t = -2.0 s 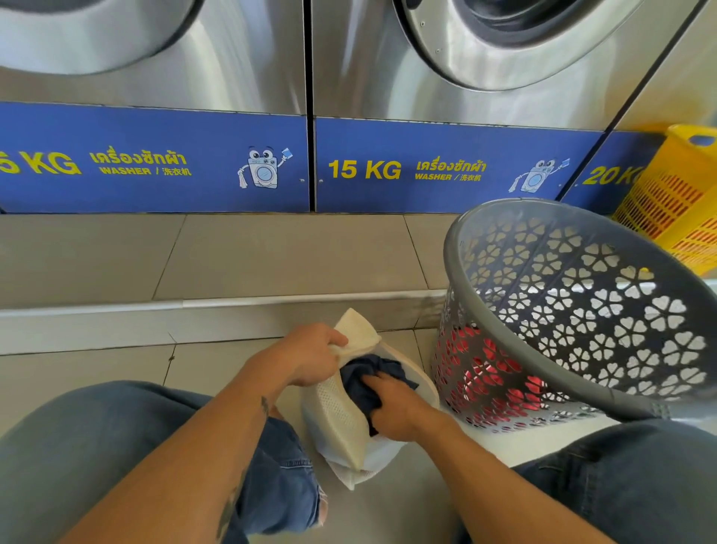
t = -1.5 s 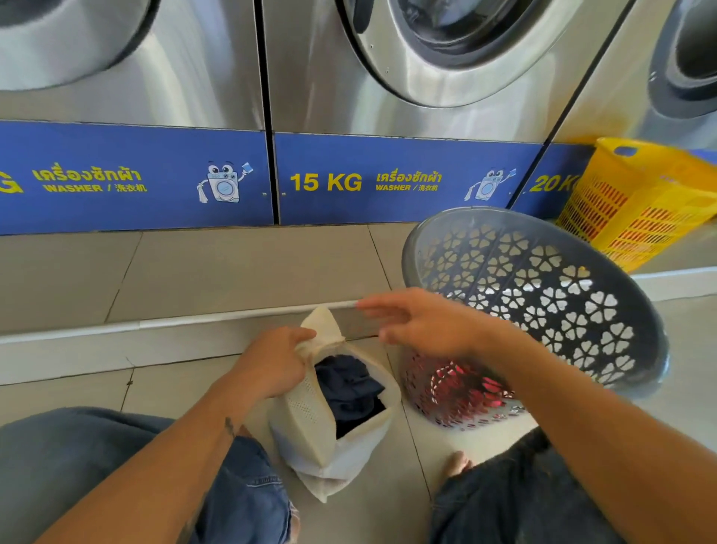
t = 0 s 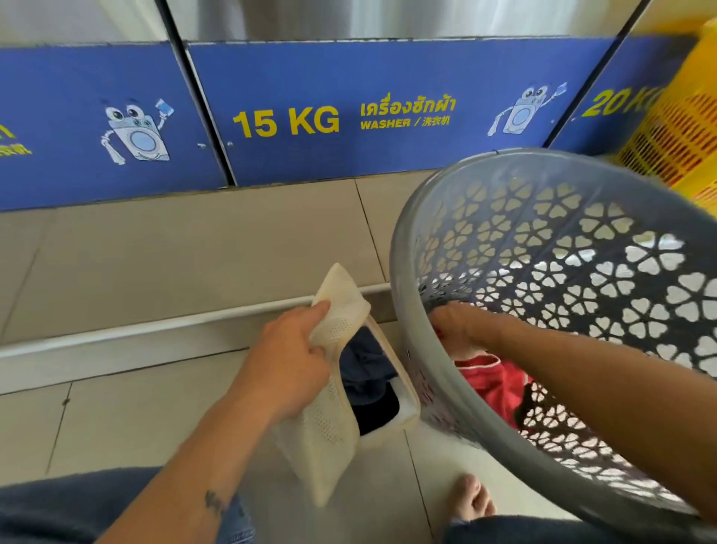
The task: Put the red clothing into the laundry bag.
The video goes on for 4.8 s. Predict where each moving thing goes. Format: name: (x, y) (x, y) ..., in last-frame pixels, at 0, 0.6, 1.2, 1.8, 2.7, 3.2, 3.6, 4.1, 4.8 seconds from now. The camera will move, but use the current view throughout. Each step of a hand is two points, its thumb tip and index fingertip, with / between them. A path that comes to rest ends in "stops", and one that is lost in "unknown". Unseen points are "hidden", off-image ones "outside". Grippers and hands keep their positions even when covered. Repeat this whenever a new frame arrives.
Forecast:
red clothing: (493, 381) (500, 368) (382, 370) (249, 314) (288, 377) (313, 392) (279, 435) (289, 426) (286, 408)
white mesh laundry bag: (336, 398) (311, 473) (289, 482) (276, 480) (225, 493) (220, 480) stops
left hand: (318, 344)/(327, 293) (260, 418)/(278, 356) (239, 410)/(254, 347) (204, 417)/(223, 352) (146, 394)/(169, 349) (180, 378)/(211, 348) (182, 391)/(208, 349) (207, 387)/(235, 353) (176, 386)/(202, 358)
right hand: (440, 356)/(432, 346) (511, 320)/(482, 264) (369, 455)/(360, 314) (315, 398)/(260, 297) (243, 446)/(231, 411) (249, 441)/(258, 411) (250, 431)/(250, 354) (313, 421)/(306, 402) (248, 427)/(245, 389)

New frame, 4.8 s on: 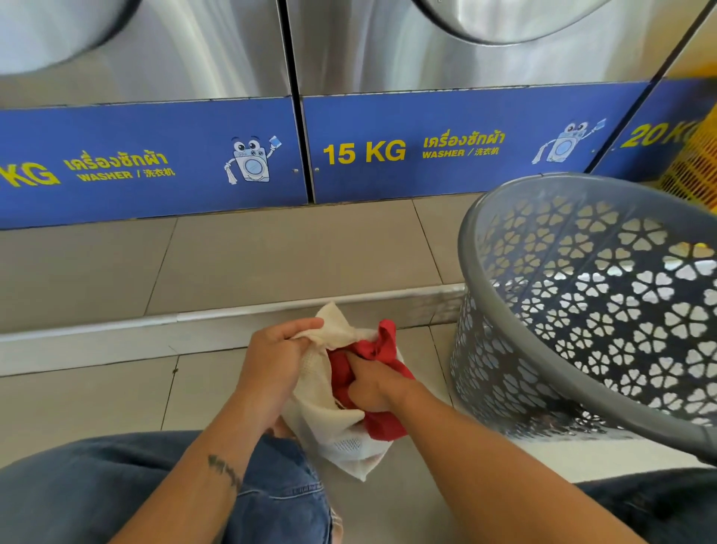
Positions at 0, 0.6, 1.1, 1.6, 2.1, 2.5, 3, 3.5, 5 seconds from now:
red clothing: (367, 376) (327, 397) (366, 382) (356, 415) (352, 376) (336, 376) (301, 382) (327, 359) outside
white mesh laundry bag: (336, 409) (315, 409) (337, 405) (320, 416) (331, 413) (325, 412) (319, 418) (328, 418) (344, 437)
left hand: (305, 337)/(324, 317) (307, 325)/(320, 312) (312, 324)/(332, 317) (319, 338)/(340, 322) (308, 331)/(332, 316) (299, 314)/(311, 302) (312, 328)/(329, 314) (313, 339)/(330, 304) (328, 366)/(343, 349)
right hand: (339, 386)/(333, 359) (342, 368)/(332, 355) (359, 361)/(342, 350) (385, 426)/(388, 388) (343, 381)/(340, 357) (363, 386)/(373, 349) (330, 390)/(310, 376) (317, 389)/(321, 351) (363, 458)/(343, 422)

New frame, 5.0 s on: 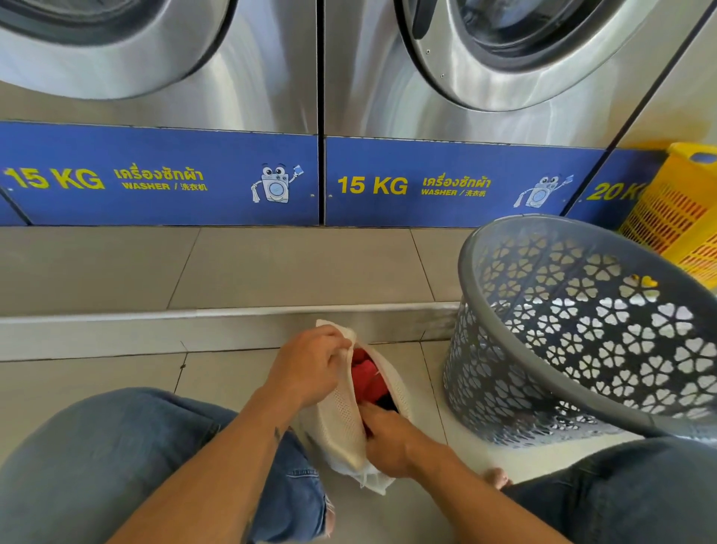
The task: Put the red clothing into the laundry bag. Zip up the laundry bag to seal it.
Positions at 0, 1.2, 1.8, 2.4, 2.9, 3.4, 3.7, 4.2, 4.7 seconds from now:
white mesh laundry bag: (347, 415) (343, 438) (340, 443) (345, 449) (350, 457) (346, 455) (343, 454) (341, 452) (337, 431)
left hand: (339, 349)/(352, 338) (345, 353)/(351, 326) (348, 391)/(362, 387) (363, 404)/(364, 404) (367, 408)/(384, 394) (355, 380)/(366, 383) (358, 389)/(370, 391) (342, 378)/(353, 382) (294, 358)/(302, 360)
right hand: (362, 438)/(344, 408) (413, 424)/(399, 437) (389, 369)/(371, 361) (382, 397)/(378, 400) (390, 401)/(389, 405) (379, 395)/(380, 402) (383, 398)/(382, 404) (381, 416)/(371, 419) (389, 403)/(384, 403)

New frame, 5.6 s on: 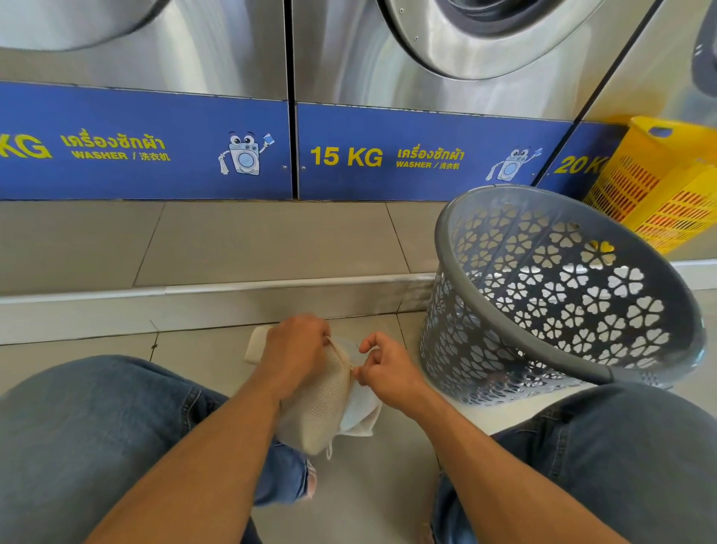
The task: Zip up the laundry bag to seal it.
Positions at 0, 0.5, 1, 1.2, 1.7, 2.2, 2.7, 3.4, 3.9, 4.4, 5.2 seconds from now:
white mesh laundry bag: (319, 393) (311, 382) (316, 380) (313, 372) (326, 391) (319, 388) (313, 387) (322, 378) stops
left hand: (322, 336)/(328, 341) (295, 323)/(303, 328) (327, 339)/(336, 327) (342, 350)/(349, 352) (349, 356)/(350, 357) (341, 357)/(344, 358) (331, 354)/(335, 358) (320, 339)/(328, 342) (318, 355)/(324, 340) (319, 356)/(322, 342) (325, 357)/(324, 340)
right hand: (358, 374)/(360, 355) (359, 381)/(358, 367) (361, 388)/(359, 391) (355, 373)/(356, 372) (350, 382)/(347, 376) (341, 380)/(346, 370) (345, 388)/(334, 372) (327, 428)/(322, 404) (330, 395)/(326, 371) stops

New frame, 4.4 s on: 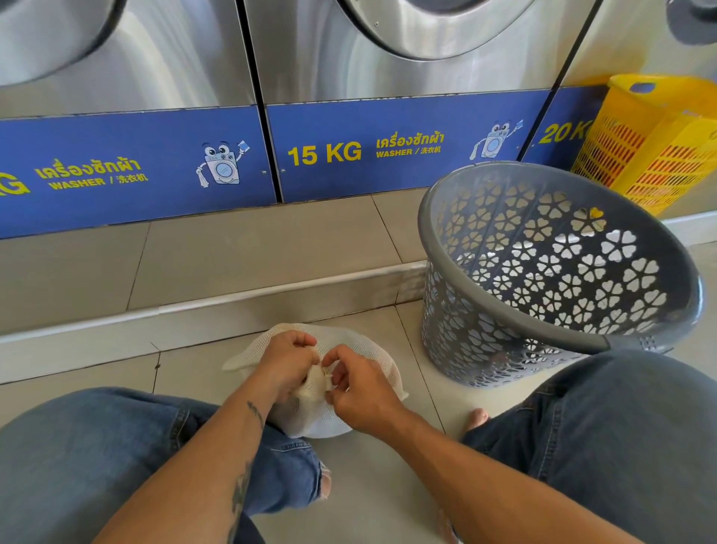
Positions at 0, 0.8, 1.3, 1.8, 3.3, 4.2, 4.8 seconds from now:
white mesh laundry bag: (317, 379) (316, 379) (316, 376) (315, 373) (320, 347) (276, 280) (264, 229)
left hand: (316, 358)/(318, 344) (322, 359)/(320, 341) (312, 353)/(311, 336) (305, 352)/(312, 333) (285, 313)/(260, 309) (239, 278)/(189, 218) (260, 250)/(233, 213)
right hand: (333, 394)/(323, 370) (333, 393)/(324, 375) (332, 399)/(329, 389) (324, 382)/(327, 391) (365, 325)/(393, 319) (315, 256)/(339, 228) (289, 212)/(299, 191)

